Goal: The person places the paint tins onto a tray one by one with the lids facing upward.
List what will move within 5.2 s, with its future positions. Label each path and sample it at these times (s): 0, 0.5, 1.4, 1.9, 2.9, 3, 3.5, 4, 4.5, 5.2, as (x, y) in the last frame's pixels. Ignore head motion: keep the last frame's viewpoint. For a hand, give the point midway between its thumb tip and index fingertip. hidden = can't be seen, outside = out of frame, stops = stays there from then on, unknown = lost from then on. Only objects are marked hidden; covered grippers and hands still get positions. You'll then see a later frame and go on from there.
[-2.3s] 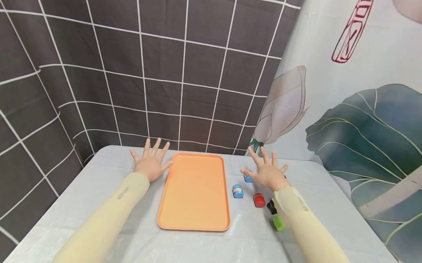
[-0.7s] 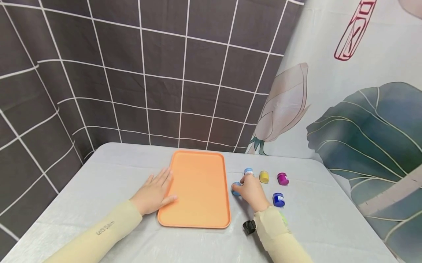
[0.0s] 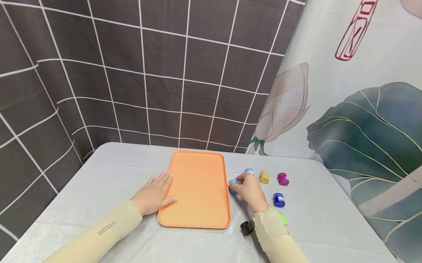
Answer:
light blue paint tin: (233, 186) (228, 175) (203, 160) (192, 158) (185, 163) stops
right hand: (236, 184) (230, 173) (205, 158) (194, 157) (186, 162) (186, 162) (188, 163) (195, 162) (225, 158) (253, 165)

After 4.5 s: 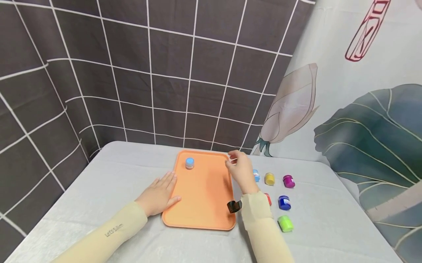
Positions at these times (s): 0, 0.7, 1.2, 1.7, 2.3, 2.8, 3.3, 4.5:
light blue paint tin: (256, 175) (256, 175) (253, 173) (252, 173) (252, 172) (245, 166) (235, 164) (213, 161)
right hand: (230, 159) (258, 166) (260, 172) (258, 172) (257, 171) (249, 166) (239, 163) (215, 160)

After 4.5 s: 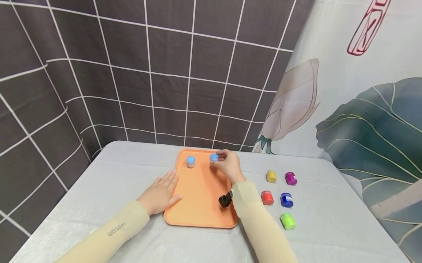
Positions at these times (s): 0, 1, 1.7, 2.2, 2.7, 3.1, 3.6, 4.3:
light blue paint tin: (214, 159) (204, 162) stops
right hand: (216, 158) (206, 162) (208, 162) (221, 159) (248, 157) (265, 160) (277, 169) (279, 178)

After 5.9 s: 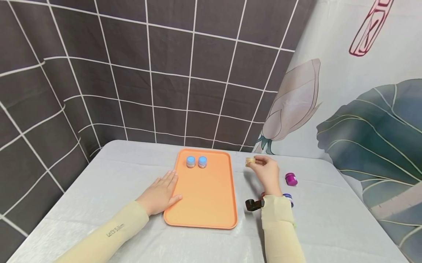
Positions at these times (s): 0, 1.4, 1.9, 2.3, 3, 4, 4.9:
yellow paint tin: (250, 162) (221, 162) (217, 163) stops
right hand: (255, 161) (223, 161) (219, 162) (217, 163) (221, 163) (239, 168) (263, 188)

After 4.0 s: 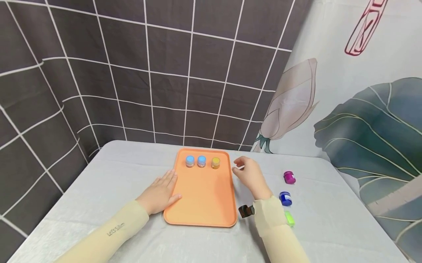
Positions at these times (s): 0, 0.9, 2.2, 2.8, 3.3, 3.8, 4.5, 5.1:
red paint tin: (265, 196) (265, 196) (263, 195) (256, 182) (243, 177) (226, 171) (207, 168) (194, 174)
right hand: (237, 167) (262, 187) (267, 194) (259, 180) (246, 175) (228, 170) (208, 167) (194, 171)

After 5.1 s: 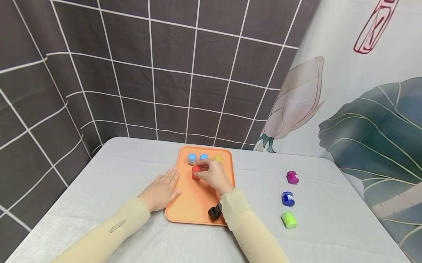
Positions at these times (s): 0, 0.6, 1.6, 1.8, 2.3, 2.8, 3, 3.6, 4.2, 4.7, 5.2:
right hand: (197, 170) (191, 175) (198, 174) (208, 174) (237, 172) (264, 167) (272, 166) (289, 168) (300, 173) (297, 177) (296, 176)

